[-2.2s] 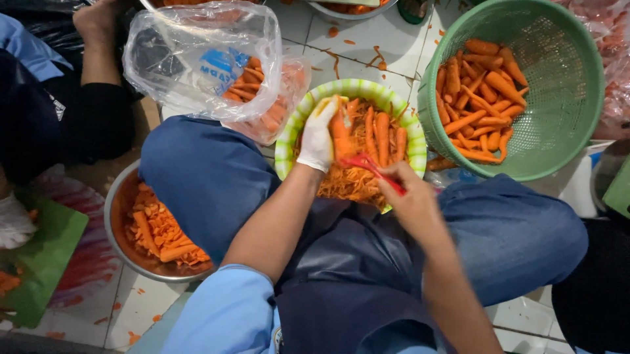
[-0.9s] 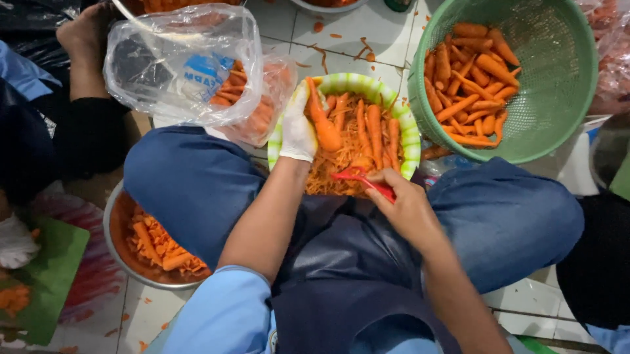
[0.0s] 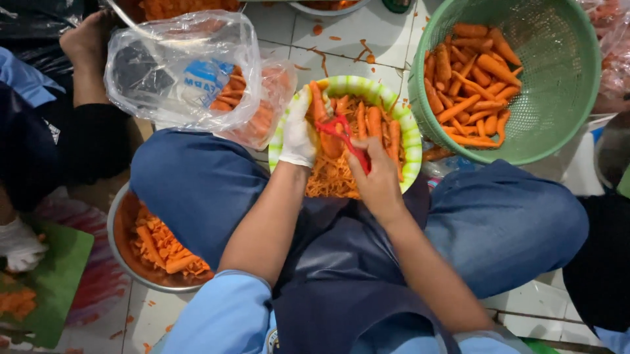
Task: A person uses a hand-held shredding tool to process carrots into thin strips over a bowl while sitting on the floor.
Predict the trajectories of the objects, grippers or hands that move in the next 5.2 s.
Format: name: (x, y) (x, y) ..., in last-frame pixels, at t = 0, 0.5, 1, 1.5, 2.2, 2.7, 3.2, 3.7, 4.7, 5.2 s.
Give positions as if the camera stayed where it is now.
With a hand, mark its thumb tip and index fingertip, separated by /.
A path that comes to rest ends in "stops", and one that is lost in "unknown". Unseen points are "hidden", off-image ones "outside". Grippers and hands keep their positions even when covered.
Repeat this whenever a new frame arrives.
red peeler: (345, 139) (351, 139) (364, 150) (367, 162) (352, 168) (352, 142) (362, 172) (349, 177) (350, 160) (338, 134)
thick carrot: (324, 122) (324, 122) (321, 122) (317, 124) (316, 123) (319, 126) (313, 116) (312, 114) (318, 120) (321, 125)
left hand: (301, 89)/(318, 86) (305, 89)/(321, 86) (302, 87)/(319, 78) (301, 92)/(319, 79) (296, 95)/(315, 90) (298, 91)/(314, 96) (289, 86)/(302, 84) (289, 87)/(300, 86) (291, 89)/(313, 83) (301, 95)/(316, 90)
right hand: (347, 156)/(352, 142) (352, 154)/(357, 141) (366, 163)/(370, 151) (375, 178)/(377, 168) (361, 184)/(363, 170) (357, 155)/(362, 146) (366, 188)/(368, 175) (351, 192)/(355, 181) (351, 181)/(358, 167) (340, 156)/(341, 139)

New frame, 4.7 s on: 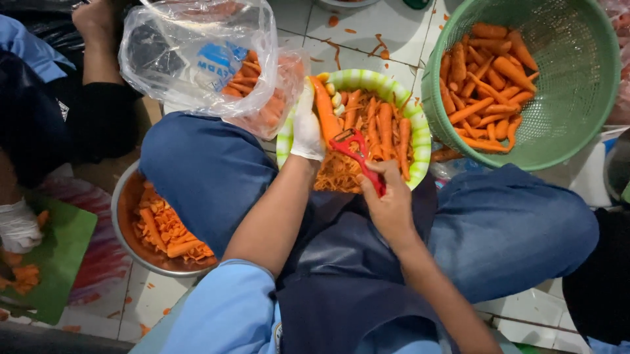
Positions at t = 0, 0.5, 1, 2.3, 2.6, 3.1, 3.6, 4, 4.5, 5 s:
red peeler: (358, 156) (347, 129) (373, 158) (373, 183) (390, 123) (424, 128) (374, 150) (337, 192) (317, 162) (306, 151)
thick carrot: (327, 114) (330, 120) (325, 115) (326, 117) (349, 144) (370, 138) (326, 119) (278, 102) stops
left hand: (302, 81)/(324, 76) (311, 89)/(326, 84) (307, 78)/(326, 72) (307, 80)/(324, 82) (346, 109)/(350, 107) (361, 154)/(357, 129) (295, 85)/(328, 71) (234, 76)/(262, 55) (228, 81)/(259, 73) (227, 82)/(262, 58)
right hand: (359, 178)/(366, 164) (349, 151)/(351, 134) (379, 174)/(382, 161) (375, 196)/(377, 180) (379, 132)/(387, 117) (410, 128)/(406, 134) (384, 175)/(391, 154) (341, 209)/(343, 193) (324, 185)/(329, 177) (311, 171)/(317, 159)

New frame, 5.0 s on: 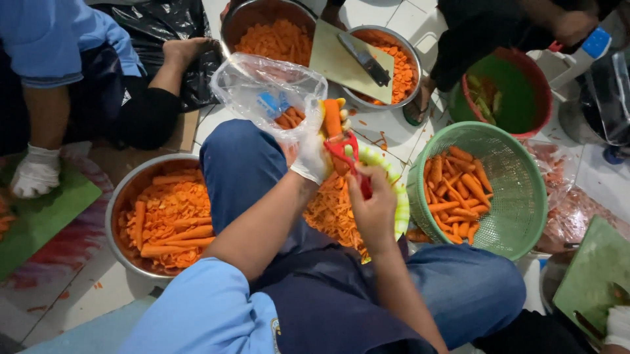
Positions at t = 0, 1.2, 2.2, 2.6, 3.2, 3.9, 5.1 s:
red peeler: (351, 161) (358, 164) (357, 153) (363, 209) (360, 202) (362, 196) (361, 160)
thick carrot: (335, 133) (341, 140) (339, 144) (327, 138) (334, 132) (343, 135) (350, 145)
left hand: (311, 104)/(338, 100) (322, 112)/(340, 113) (326, 113)/(348, 112) (316, 105)/(335, 104) (317, 101)/(336, 101) (323, 109)/(341, 117) (336, 124)/(349, 124)
right hand: (350, 176)/(356, 170) (359, 179)/(364, 169) (355, 169)/(361, 160) (365, 221)/(367, 212) (363, 213)/(366, 206) (365, 207)/(366, 199) (360, 173)/(366, 166)

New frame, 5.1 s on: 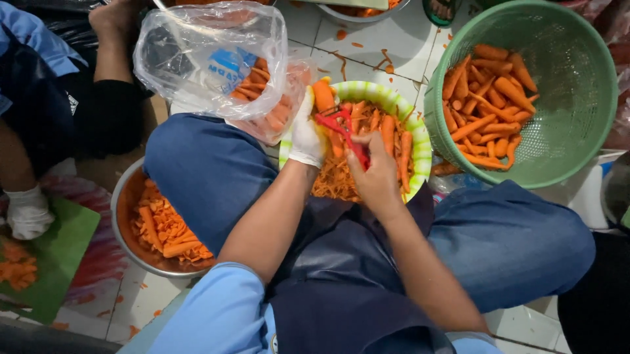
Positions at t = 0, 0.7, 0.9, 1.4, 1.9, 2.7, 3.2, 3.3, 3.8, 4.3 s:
red peeler: (345, 134) (349, 136) (351, 160) (349, 145) (356, 168) (368, 159) (445, 164) (431, 163) (416, 161) (443, 143)
thick carrot: (328, 116) (325, 116) (319, 113) (327, 113) (334, 129) (348, 149) (489, 113) stops
slender tapered carrot: hidden hidden hidden hidden hidden (326, 125) (326, 125) (326, 125) (335, 127) (384, 121)
left hand: (304, 90)/(323, 82) (302, 87)/(322, 77) (292, 87)/(316, 84) (301, 83)/(328, 72) (303, 85)/(327, 83) (322, 113)/(337, 122) (333, 147)/(323, 137) (329, 146)/(319, 137) (337, 136)/(328, 134) (374, 134)/(369, 123)
right hand: (347, 153)/(353, 139) (353, 152)/(359, 139) (350, 178)/(354, 166) (349, 163)/(356, 152) (355, 189)/(361, 178) (348, 171)/(370, 153) (434, 160)/(440, 150) (419, 159)/(422, 153) (404, 161)/(407, 152) (430, 144)/(438, 140)

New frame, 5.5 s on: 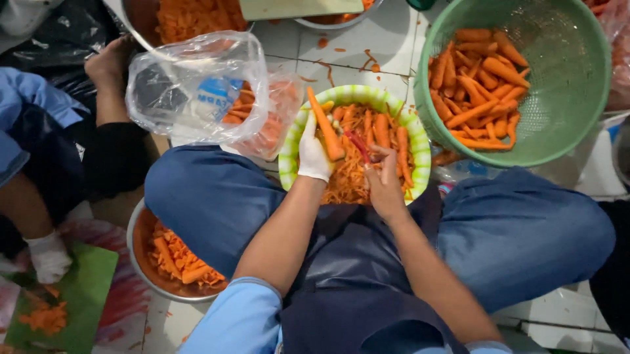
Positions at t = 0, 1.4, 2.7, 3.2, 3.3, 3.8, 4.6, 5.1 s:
red peeler: (359, 149) (351, 164) (345, 156) (341, 149) (340, 157) (344, 147) (354, 166) (347, 151)
slender tapered carrot: (325, 126) (321, 126) (322, 114) (321, 114) (317, 111) (324, 114) (312, 118) (325, 118)
left hand: (308, 112)/(327, 106) (309, 114)/(322, 109) (310, 109)/(318, 103) (310, 107)/(319, 98) (301, 104)/(307, 97) (313, 106)/(322, 98) (298, 106)/(312, 104) (318, 110)/(321, 112)
right hand: (369, 164)/(371, 146) (354, 176)/(353, 165) (353, 172)/(354, 162) (349, 166)/(350, 153) (345, 172)/(345, 161) (351, 164)/(351, 149) (361, 183)/(361, 169) (357, 170)/(357, 155)

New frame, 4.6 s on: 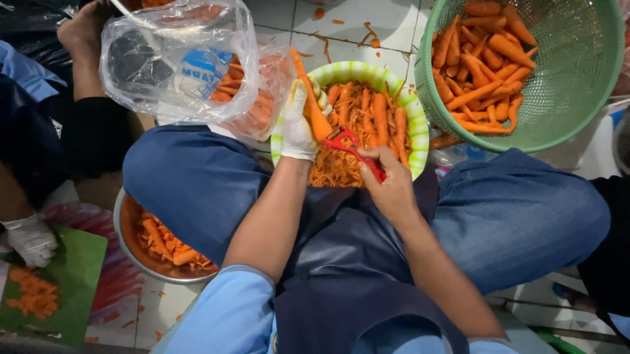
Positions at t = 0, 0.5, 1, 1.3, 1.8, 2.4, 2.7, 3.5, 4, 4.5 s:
red peeler: (355, 151) (349, 135) (352, 173) (366, 142) (369, 150) (367, 164) (357, 135) (356, 154) (357, 141) (362, 141)
slender tapered carrot: (311, 98) (326, 98) (305, 97) (314, 97) (313, 97) (317, 98) (332, 100) (330, 101) (335, 104) (327, 104)
left hand: (297, 84)/(312, 82) (318, 89)/(322, 92) (284, 79)/(296, 74) (295, 81)/(307, 80) (295, 79)/(309, 75) (301, 82)/(315, 76) (323, 91)/(335, 85) (318, 90)/(337, 91) (321, 90)/(342, 92) (312, 88)/(329, 77)
right hand: (362, 170)/(363, 155) (359, 156)/(360, 140) (359, 185)/(358, 176) (371, 156)/(373, 144) (376, 167)/(379, 158) (372, 177)/(375, 170) (364, 156)/(367, 142) (362, 174)/(366, 162) (367, 164)/(370, 153) (370, 161)/(372, 150)

